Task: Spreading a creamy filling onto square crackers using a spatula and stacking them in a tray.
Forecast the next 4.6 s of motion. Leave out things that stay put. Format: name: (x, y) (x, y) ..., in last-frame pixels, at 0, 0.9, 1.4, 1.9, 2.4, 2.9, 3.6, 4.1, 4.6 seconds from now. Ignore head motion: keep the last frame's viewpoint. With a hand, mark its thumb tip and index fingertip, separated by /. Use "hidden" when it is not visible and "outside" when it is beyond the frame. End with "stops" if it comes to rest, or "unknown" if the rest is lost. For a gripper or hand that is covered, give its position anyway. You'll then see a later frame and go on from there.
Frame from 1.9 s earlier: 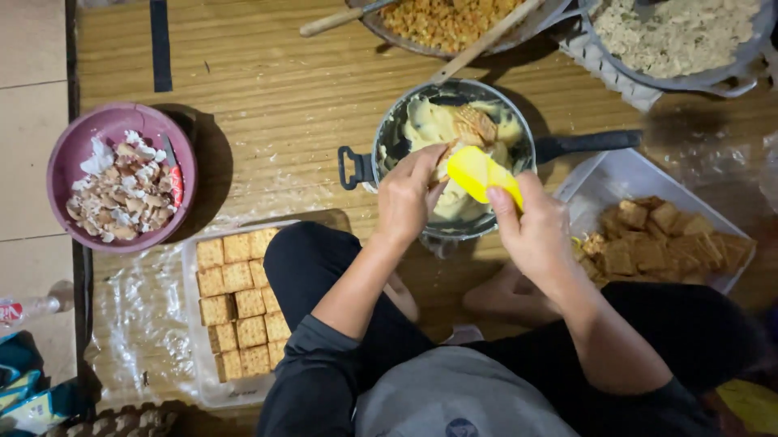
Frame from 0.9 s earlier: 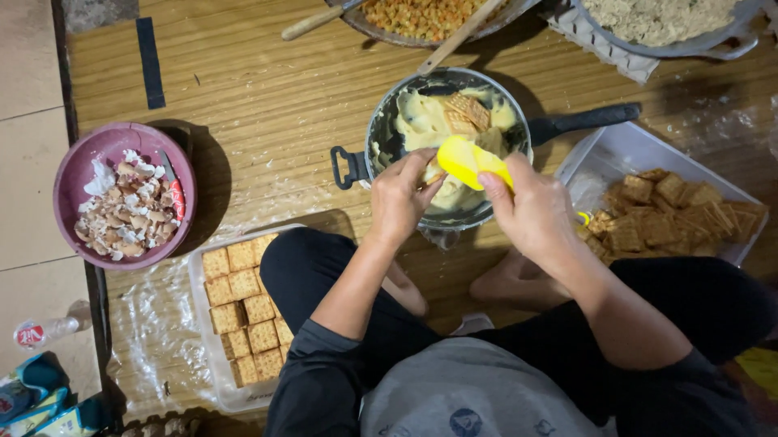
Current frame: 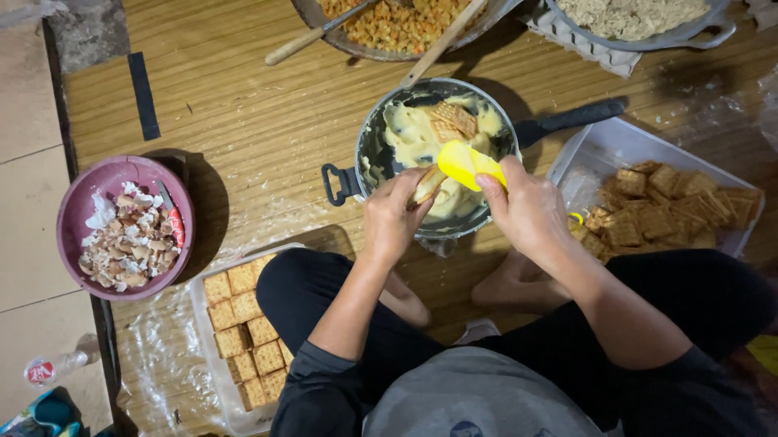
yellow spatula: (479, 170) (470, 163) (453, 172) (461, 171) (521, 193) (546, 187) (483, 169) (531, 186) (485, 172)
cream-filled cracker sandwich: (428, 183) (416, 176) (409, 182) (415, 184) (400, 179) (419, 184) (424, 186) (404, 180) (423, 179)
left hand: (437, 193)/(429, 177) (429, 188)/(409, 161) (426, 189)/(410, 171) (432, 190)/(418, 172) (414, 178)/(397, 174) (434, 192)/(420, 175) (438, 193)/(424, 177) (422, 182)/(401, 173) (438, 188)/(423, 170)
right hand: (484, 180)/(499, 178) (464, 175)/(478, 178) (451, 183)/(471, 181) (461, 183)/(480, 184) (525, 194)/(533, 188) (550, 185)/(569, 192) (478, 176)/(497, 179) (534, 185)/(545, 191) (475, 185)/(495, 185)

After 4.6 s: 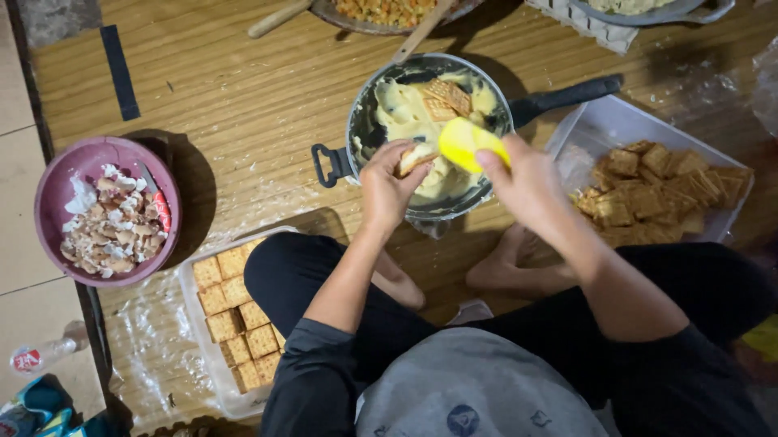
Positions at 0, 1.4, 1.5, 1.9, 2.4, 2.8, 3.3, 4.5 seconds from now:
yellow spatula: (481, 149) (501, 152) (509, 163) (494, 149) (466, 151) (506, 172) (531, 168) (465, 155)
cream-filled cracker sandwich: (417, 157) (415, 155) (406, 156) (414, 157) (417, 162) (399, 161) (411, 163) (419, 165)
left hand: (433, 166)/(418, 147) (432, 165)/(418, 147) (422, 162)/(407, 145) (426, 166)/(412, 149) (427, 170)/(419, 154) (421, 167)/(404, 158) (425, 177)/(408, 153) (433, 172)/(425, 151)
right hand: (471, 162)/(491, 162) (501, 151)/(513, 155) (509, 163)/(522, 168) (487, 156)/(511, 162) (458, 156)/(477, 160) (508, 171)/(522, 178) (532, 167)/(553, 175) (466, 160)/(486, 165)

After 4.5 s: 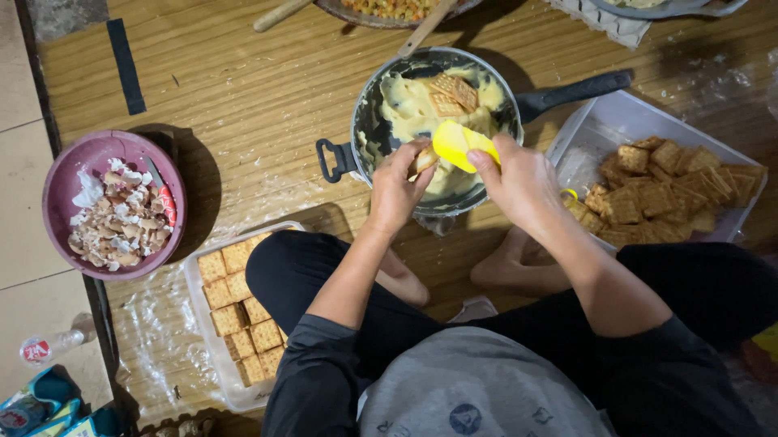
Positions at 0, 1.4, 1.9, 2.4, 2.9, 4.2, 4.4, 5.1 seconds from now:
yellow spatula: (472, 149) (474, 150) (499, 144) (545, 176) (462, 151) (522, 168) (544, 176) (467, 154)
cream-filled cracker sandwich: (424, 159) (422, 161) (424, 159) (405, 161) (415, 160) (412, 159) (416, 157) (417, 164)
left hand: (439, 166)/(430, 145) (441, 163)/(430, 147) (436, 160)/(424, 145) (430, 174)/(407, 157) (432, 165)/(424, 146) (436, 162)/(415, 143) (430, 166)/(419, 148) (433, 166)/(425, 151)
right hand: (472, 154)/(492, 160) (467, 158)/(489, 156) (503, 145)/(520, 150) (545, 173)/(561, 184) (460, 157)/(480, 161) (523, 165)/(535, 172) (543, 175)/(562, 188) (466, 158)/(490, 163)

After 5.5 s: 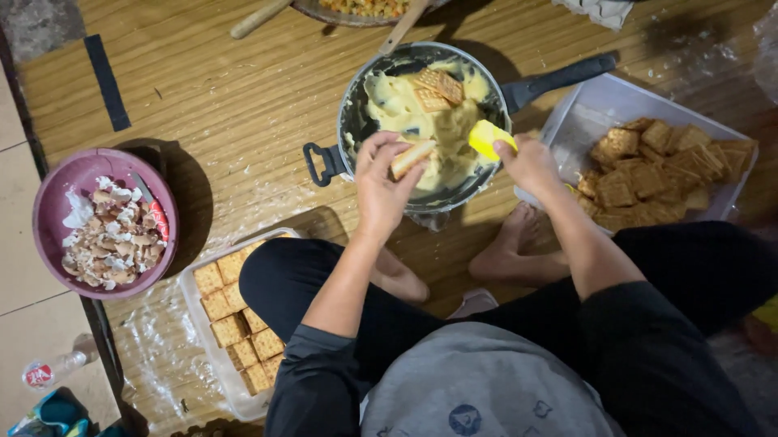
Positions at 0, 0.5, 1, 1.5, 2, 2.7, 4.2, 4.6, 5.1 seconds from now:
yellow spatula: (497, 143) (530, 164) (445, 145) (460, 143) (511, 156) (445, 147) (485, 135) (471, 142) (516, 114)
cream-filled cracker sandwich: (412, 158) (392, 158) (400, 160) (407, 160) (391, 156) (398, 160) (402, 157) (418, 162) (185, 235)
left hand: (425, 162)/(410, 146) (412, 165)/(386, 150) (420, 163)/(407, 146) (421, 166)/(409, 151) (404, 156)/(382, 143) (415, 165)/(404, 144) (401, 148)/(397, 140) (399, 150)/(407, 141) (165, 256)/(157, 243)
right hand: (499, 142)/(514, 150) (530, 163)/(545, 175) (444, 148)/(467, 155) (454, 151)/(475, 158) (514, 157)/(521, 164) (440, 154)/(463, 157) (454, 150)/(474, 130) (436, 158)/(457, 139) (490, 125)/(502, 122)

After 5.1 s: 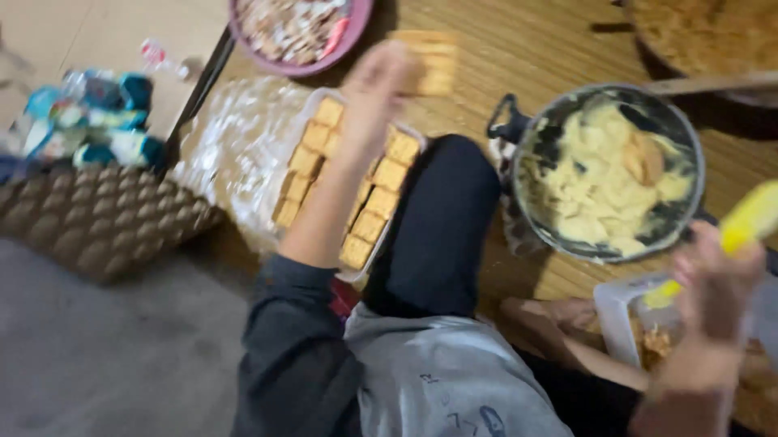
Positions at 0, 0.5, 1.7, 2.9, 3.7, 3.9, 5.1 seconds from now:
yellow spatula: (733, 238) (708, 249) outside outside (671, 211) (656, 205) (539, 198)
cream-filled cracker sandwich: (425, 63) (329, 180) hidden hidden hidden hidden hidden
square cracker: hidden hidden hidden (757, 173) (515, 83) (518, 82) (518, 88)
left hand: (401, 62)/(400, 47) (315, 180)/(316, 185) (409, 84)/(373, 43) (730, 169)/(728, 167) (503, 88)/(499, 83) (507, 82)/(504, 78) (509, 92)/(511, 74)
right hand: (698, 225)/(711, 232) (691, 243)/(688, 243) outside outside (688, 217)/(687, 218) (660, 205)/(659, 207) (550, 190)/(544, 192)

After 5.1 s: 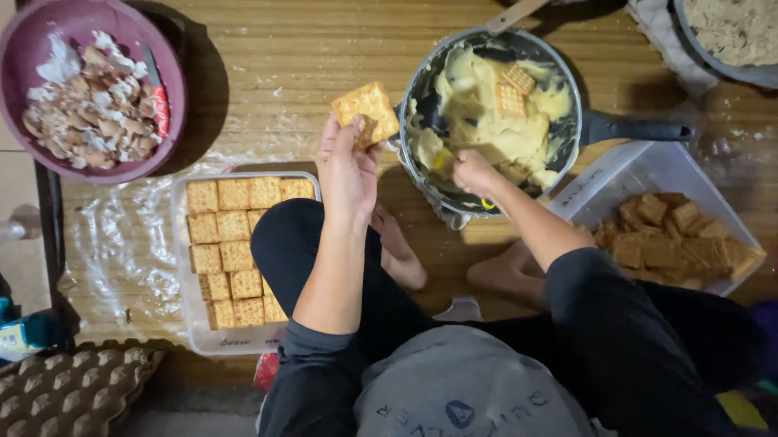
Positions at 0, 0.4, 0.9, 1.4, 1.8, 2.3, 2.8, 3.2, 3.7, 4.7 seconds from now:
yellow spatula: (452, 170) (489, 124) (530, 166) (540, 173) (564, 137) (517, 158) (517, 164) (508, 160) (508, 176) (508, 176)
square cracker: (365, 115) (394, 128) (488, 147) (479, 154) (486, 168) (482, 158) (452, 135) (459, 147) (434, 126) (466, 143)
square cracker: (511, 100) (511, 100) (511, 100) (511, 100) (511, 100) (511, 100) (511, 100) (511, 100) (511, 100) (531, 139)
left hand: (357, 125)/(350, 103) (377, 130)/(385, 116) (462, 144)/(475, 137) (458, 150)/(468, 145) (469, 157)/(481, 151) (466, 154)/(482, 147) (433, 130)/(446, 126) (440, 144)/(454, 136) (413, 130)/(427, 116) (445, 140)/(459, 126)
right hand: (457, 162)/(453, 166) (489, 132)/(490, 142) (527, 175)/(525, 169) (560, 187)/(551, 177) (568, 155)/(566, 163) (530, 174)/(527, 162) (529, 177)/(529, 158) (519, 168)/(519, 155) (527, 115)/(525, 111) (549, 140)/(546, 121)

